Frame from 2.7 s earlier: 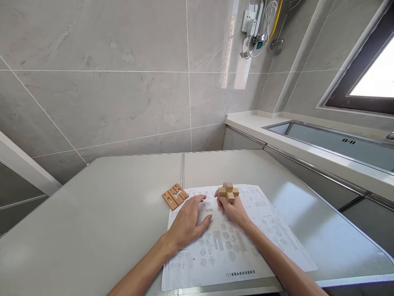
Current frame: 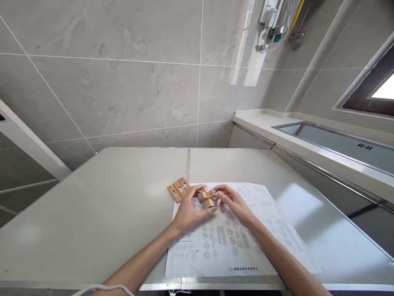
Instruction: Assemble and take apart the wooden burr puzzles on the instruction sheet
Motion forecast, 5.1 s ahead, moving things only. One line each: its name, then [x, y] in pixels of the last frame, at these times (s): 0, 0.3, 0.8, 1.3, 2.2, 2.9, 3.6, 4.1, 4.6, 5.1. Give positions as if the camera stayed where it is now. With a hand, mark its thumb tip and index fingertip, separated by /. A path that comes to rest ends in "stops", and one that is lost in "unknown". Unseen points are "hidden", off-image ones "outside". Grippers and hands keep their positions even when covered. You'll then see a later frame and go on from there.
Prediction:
light wooden burr puzzle: [207, 197] [209, 202] [210, 205] [210, 202] [211, 203] [210, 194] [207, 198] [213, 191] [215, 185] [212, 190]
light notched wooden piece: hidden hidden hidden hidden hidden hidden hidden [200, 189] [202, 200] [199, 202]
left hand: [217, 209]/[208, 189] [219, 215]/[212, 194] [222, 221]/[213, 200] [217, 217]/[216, 194] [219, 217]/[216, 192] [216, 206]/[204, 185] [216, 204]/[207, 185] [205, 190]/[199, 179] [211, 208]/[207, 190] [213, 207]/[202, 180]
right hand: [218, 192]/[214, 193] [216, 197]/[214, 202] [214, 212]/[216, 216] [217, 204]/[216, 214] [216, 202]/[219, 216] [214, 198]/[210, 204] [212, 202]/[206, 202] [216, 195]/[215, 203] [220, 188]/[220, 199] [218, 192]/[220, 202]

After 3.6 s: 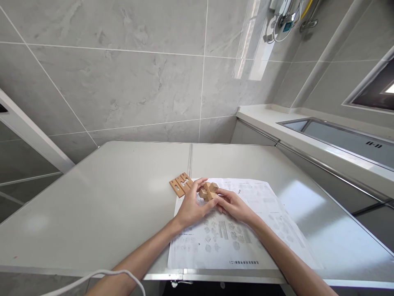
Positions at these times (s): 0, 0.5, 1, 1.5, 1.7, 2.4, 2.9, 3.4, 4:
light wooden burr puzzle: [209, 192] [215, 186] [217, 180] [214, 185] [212, 192] [210, 193] [207, 191] stops
light notched wooden piece: hidden [202, 183] [204, 195] [201, 196] stops
light notched wooden piece: hidden hidden hidden hidden hidden [210, 193] [210, 191] [210, 193] [216, 184]
left hand: [218, 199]/[209, 180] [207, 184]/[201, 174] [212, 202]/[209, 185] [215, 202]/[204, 175] [219, 206]/[208, 176] [217, 203]/[210, 180] [215, 200]/[207, 180] [215, 201]/[205, 181] [212, 204]/[209, 184]
right hand: [214, 197]/[208, 197] [218, 190]/[216, 198] [222, 183]/[222, 194] [220, 187]/[222, 197] [218, 192]/[224, 203] [216, 192]/[214, 198] [215, 193]/[211, 189] [215, 194]/[211, 190] [220, 187]/[220, 185]

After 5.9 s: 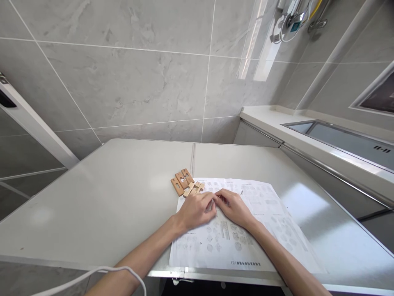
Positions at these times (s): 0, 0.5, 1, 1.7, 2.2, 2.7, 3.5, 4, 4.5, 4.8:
brown slotted wooden slat: [177, 187] [177, 187] [177, 187] [177, 187] [177, 187] [177, 187] [178, 188] [177, 180] stops
brown notched wooden slat: [182, 180] [182, 180] [182, 180] [182, 180] [182, 180] [182, 180] [183, 179] [182, 174] stops
left hand: [212, 205]/[216, 203] [212, 216]/[215, 218] [212, 215]/[217, 217] [211, 215]/[216, 217] [211, 215]/[216, 217] [192, 179]/[196, 180] [183, 175]/[186, 171] [183, 175]/[183, 170] [183, 177]/[180, 169] [183, 181]/[179, 169]

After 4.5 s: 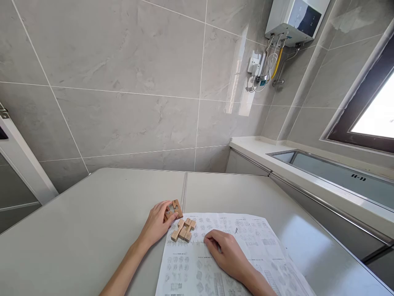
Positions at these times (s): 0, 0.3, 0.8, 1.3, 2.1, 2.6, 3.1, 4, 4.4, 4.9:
brown slotted wooden slat: [167, 215] [168, 215] [162, 218] [160, 219] [161, 218] [159, 222] [154, 216] [214, 229] [214, 218] [208, 217]
brown notched wooden slat: [172, 210] [171, 213] [166, 213] [164, 214] [165, 215] [163, 215] [159, 210] [221, 224] [224, 219] [223, 223]
left hand: [176, 214]/[174, 203] [176, 218]/[172, 203] [173, 216]/[167, 202] [169, 215]/[164, 204] [167, 214]/[158, 204] [168, 219]/[161, 204] [163, 214]/[154, 201] [223, 236]/[218, 204] [218, 229]/[210, 203] [210, 210]/[212, 217]
right hand: [208, 238]/[206, 246] [207, 239]/[206, 247] [207, 238]/[206, 246] [206, 238]/[205, 246] [207, 238]/[205, 245] [210, 238]/[208, 246] [210, 238]/[209, 245] [219, 220]/[212, 221] [221, 219]/[213, 218] [224, 214]/[209, 216]

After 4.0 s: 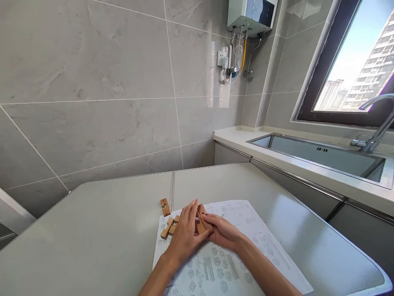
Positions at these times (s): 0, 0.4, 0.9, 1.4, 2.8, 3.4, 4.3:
brown slotted wooden slat: [199, 224] [199, 213] [192, 213] [193, 216] [163, 212] [181, 207] [187, 208]
brown notched wooden slat: [204, 217] [207, 213] [205, 216] [204, 219] [205, 222] [210, 210] [216, 210]
brown notched wooden slat: [165, 207] [165, 207] [165, 207] [165, 207] [163, 207] [192, 215] [197, 212]
left hand: [208, 228]/[200, 199] [203, 222]/[194, 200] [192, 207]/[196, 212] [196, 211]/[196, 220] [164, 213]/[161, 214] [189, 210]/[188, 213] [192, 217]/[194, 203]
right hand: [202, 215]/[196, 217] [203, 213]/[197, 213] [204, 208]/[193, 212] [202, 212]/[194, 220] [202, 212]/[197, 223] [204, 209]/[208, 221] [204, 208]/[207, 219]

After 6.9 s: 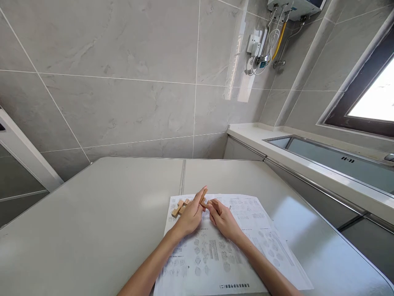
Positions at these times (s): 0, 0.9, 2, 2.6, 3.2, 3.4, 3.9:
brown slotted wooden slat: [203, 195] [205, 196] [201, 198] [203, 201] [207, 212] [206, 213] [206, 217]
brown notched wooden slat: [205, 204] [204, 203] [205, 203] [208, 211] [210, 223] [208, 226] [208, 229]
left hand: [202, 206]/[206, 186] [203, 206]/[209, 187] [198, 190]/[200, 200] [202, 193]/[202, 204] [211, 201]/[207, 213] [212, 202]/[210, 215] [213, 205]/[210, 218]
right hand: [208, 204]/[214, 215] [208, 204]/[212, 215] [211, 200]/[207, 206] [221, 193]/[213, 197] [215, 200]/[209, 204] [215, 202]/[211, 213] [216, 199]/[210, 205]

